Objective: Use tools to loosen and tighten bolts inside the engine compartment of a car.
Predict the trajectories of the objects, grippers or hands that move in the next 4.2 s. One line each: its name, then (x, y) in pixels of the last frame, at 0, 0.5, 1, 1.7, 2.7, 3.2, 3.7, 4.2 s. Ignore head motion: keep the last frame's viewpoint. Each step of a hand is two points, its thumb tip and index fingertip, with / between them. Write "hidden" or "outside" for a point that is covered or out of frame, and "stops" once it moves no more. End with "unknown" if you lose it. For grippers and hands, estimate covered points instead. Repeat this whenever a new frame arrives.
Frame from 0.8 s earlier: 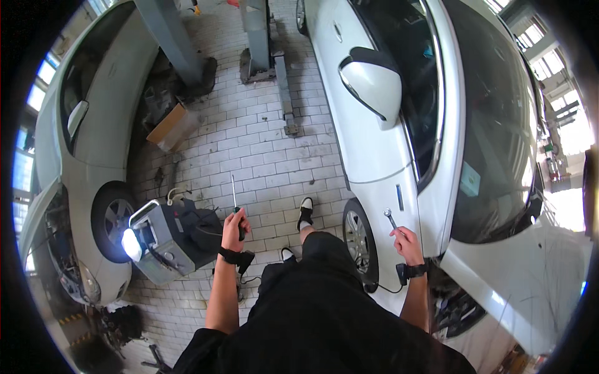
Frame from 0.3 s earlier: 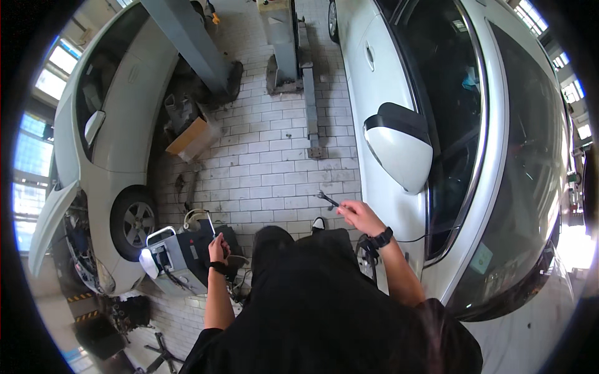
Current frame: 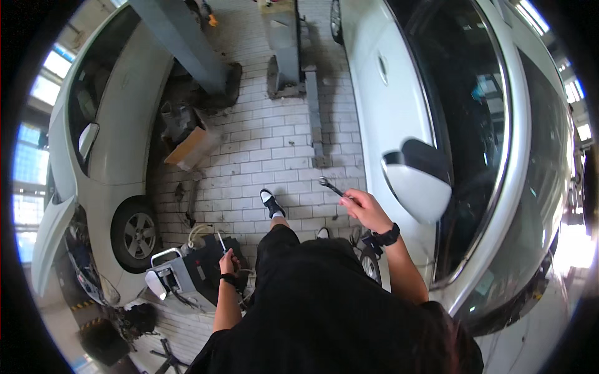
screwdriver with long metal shaft: (224, 247) (215, 179) (203, 159) (193, 143) hidden hidden (218, 25) (221, 10)
small steel wrench: (334, 189) (334, 143) (285, 60) hidden (182, 34) (212, 5) outside hidden
blue air hose with orange nozzle: (207, 8) (207, 8) (207, 8) outside (165, 27) hidden hidden hidden
left hand: (230, 247)/(231, 255) (219, 182)/(218, 189) (206, 161)/(205, 167) (198, 142)/(197, 146) (204, 90)/(201, 97) (223, 57)/(221, 61) (221, 24)/(220, 26) (223, 10)/(224, 12)
right hand: (343, 202)/(345, 207) (336, 151)/(337, 158) (281, 66)/(281, 67) (213, 18)/(221, 13) (190, 31)/(181, 35) (217, 2)/(212, 6) outside outside

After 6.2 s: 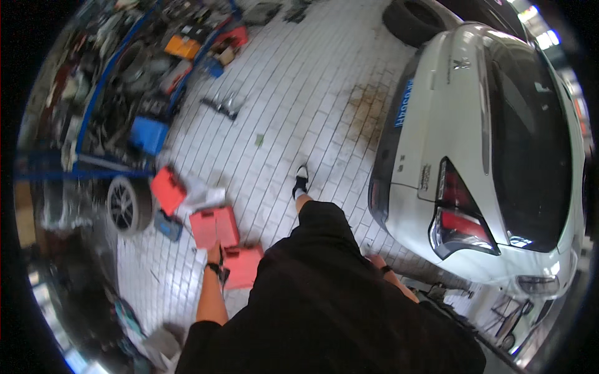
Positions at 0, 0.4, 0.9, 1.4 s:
screwdriver with long metal shaft: (217, 240) (206, 173) (203, 95) (227, 36)
small steel wrench: hidden (354, 151) (353, 149) (340, 111)
left hand: (215, 243)/(218, 254) (207, 209)/(209, 220) (205, 93)/(203, 101) (227, 37)/(223, 43)
right hand: (364, 258)/(358, 255) (351, 156)/(345, 160) (347, 153)/(343, 151) (336, 111)/(329, 111)

